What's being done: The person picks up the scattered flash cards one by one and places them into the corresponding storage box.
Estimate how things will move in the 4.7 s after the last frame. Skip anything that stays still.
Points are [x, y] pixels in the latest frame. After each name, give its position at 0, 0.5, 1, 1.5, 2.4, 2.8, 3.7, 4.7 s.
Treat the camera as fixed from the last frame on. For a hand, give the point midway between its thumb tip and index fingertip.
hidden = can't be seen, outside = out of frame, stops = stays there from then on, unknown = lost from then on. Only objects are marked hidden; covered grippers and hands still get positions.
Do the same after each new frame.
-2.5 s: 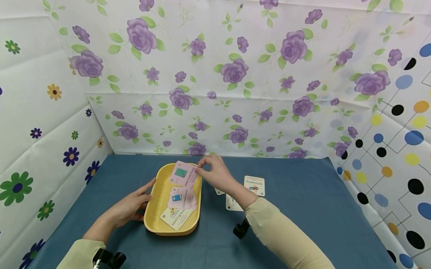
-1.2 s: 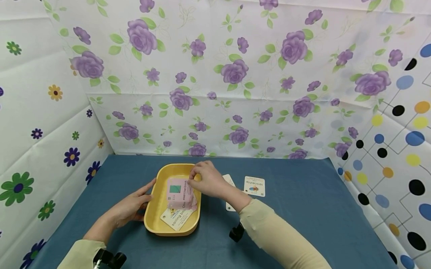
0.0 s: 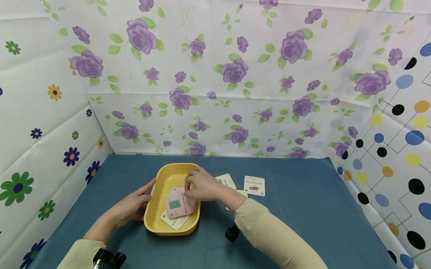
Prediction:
right hand: [185, 191] [185, 192] [185, 192] [185, 189] [185, 179] [188, 177] [196, 176] [209, 174]

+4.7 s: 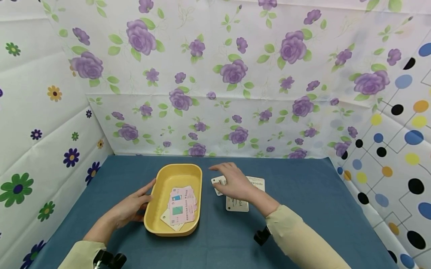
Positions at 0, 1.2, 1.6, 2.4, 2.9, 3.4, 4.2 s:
right hand: [209, 175] [234, 174] [241, 174] [253, 175] [257, 179] [257, 181] [258, 183]

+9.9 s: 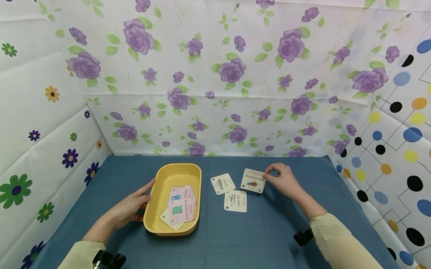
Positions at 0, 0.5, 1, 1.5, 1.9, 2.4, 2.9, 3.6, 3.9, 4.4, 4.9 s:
white spaceship flash card: [253, 181] [254, 178] [255, 174] [254, 170] [252, 169] [247, 167] [242, 166] [233, 165] [229, 164] [222, 164] [216, 164]
right hand: [260, 174] [262, 172] [263, 168] [262, 165] [261, 163] [256, 161] [251, 160] [243, 158] [239, 158] [232, 158] [227, 158]

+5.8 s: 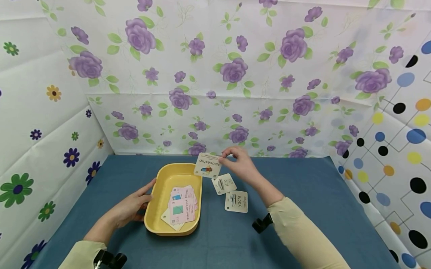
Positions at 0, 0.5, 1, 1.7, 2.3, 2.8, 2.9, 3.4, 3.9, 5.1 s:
white spaceship flash card: [208, 165] [202, 167] [198, 168] [190, 170] [186, 175] [185, 178] [184, 179] [182, 182] [182, 185] [183, 191]
right hand: [218, 159] [212, 160] [209, 161] [201, 163] [197, 166] [194, 169] [193, 170] [191, 173] [189, 175] [187, 179]

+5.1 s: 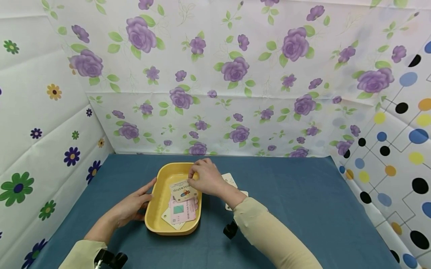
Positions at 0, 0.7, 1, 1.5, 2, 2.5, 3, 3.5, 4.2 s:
right hand: [188, 179] [188, 175] [189, 174] [192, 172] [195, 169] [199, 169] [208, 168] [216, 168] [227, 170]

